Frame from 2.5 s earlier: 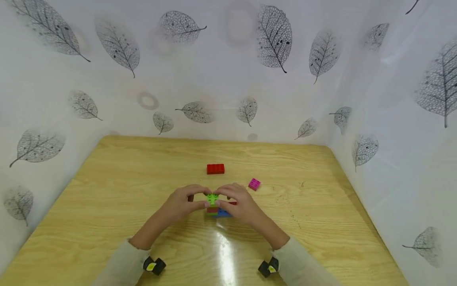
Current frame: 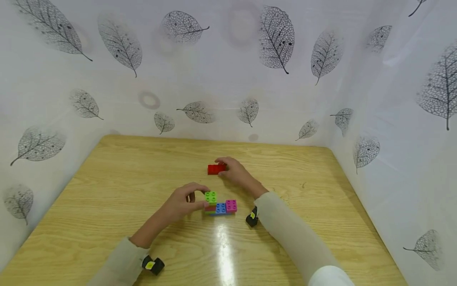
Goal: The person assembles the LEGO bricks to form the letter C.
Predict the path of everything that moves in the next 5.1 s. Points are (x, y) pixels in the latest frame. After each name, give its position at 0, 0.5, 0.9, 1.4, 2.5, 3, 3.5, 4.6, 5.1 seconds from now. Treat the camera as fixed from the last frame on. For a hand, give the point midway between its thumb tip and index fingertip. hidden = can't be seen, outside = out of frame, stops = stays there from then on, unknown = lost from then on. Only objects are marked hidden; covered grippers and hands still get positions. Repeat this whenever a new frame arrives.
long red LEGO brick: (216, 169) (217, 170) (220, 172) (223, 177) (222, 192) stops
right hand: (216, 167) (218, 171) (220, 174) (223, 179) (223, 196) stops

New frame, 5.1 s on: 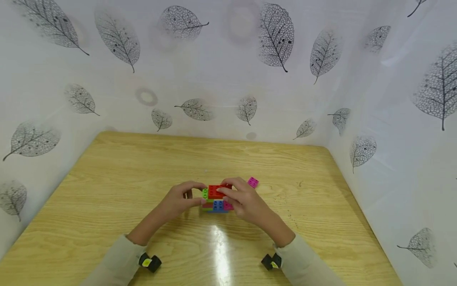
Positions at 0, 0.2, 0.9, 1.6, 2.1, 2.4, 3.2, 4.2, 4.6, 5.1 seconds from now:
small pink LEGO brick: (253, 183) (253, 183) (253, 183) (253, 183) (253, 183) (252, 183) (252, 183) (241, 186) (236, 193) (235, 193)
left hand: (206, 195) (206, 195) (208, 194) (212, 195) stops
right hand: (220, 195) (220, 196) (222, 196) (221, 196) (237, 183) (252, 181) (251, 186) (240, 190) (236, 198) (234, 201)

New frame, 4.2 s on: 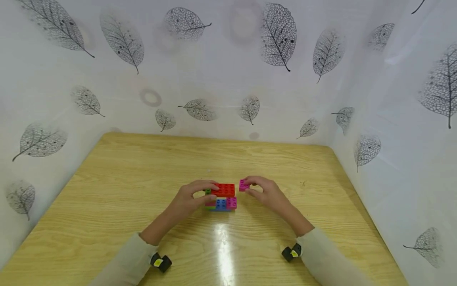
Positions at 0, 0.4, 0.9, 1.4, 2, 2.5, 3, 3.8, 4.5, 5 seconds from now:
long red LEGO brick: (224, 190) (224, 190) (225, 190) (224, 190) (225, 190) (225, 190) (225, 190) (224, 190) (224, 185) (224, 171)
small pink LEGO brick: (244, 185) (240, 192) (238, 192) (237, 194) (237, 194) (237, 195) (238, 195) (238, 194) (237, 191) (235, 178)
left hand: (217, 195) (217, 195) (217, 195) (217, 195) (217, 194) (217, 195) (217, 195) (215, 192) (209, 192) (211, 177)
right hand: (244, 190) (239, 197) (237, 200) (235, 200) (235, 200) (236, 200) (236, 200) (237, 199) (237, 195) (235, 178)

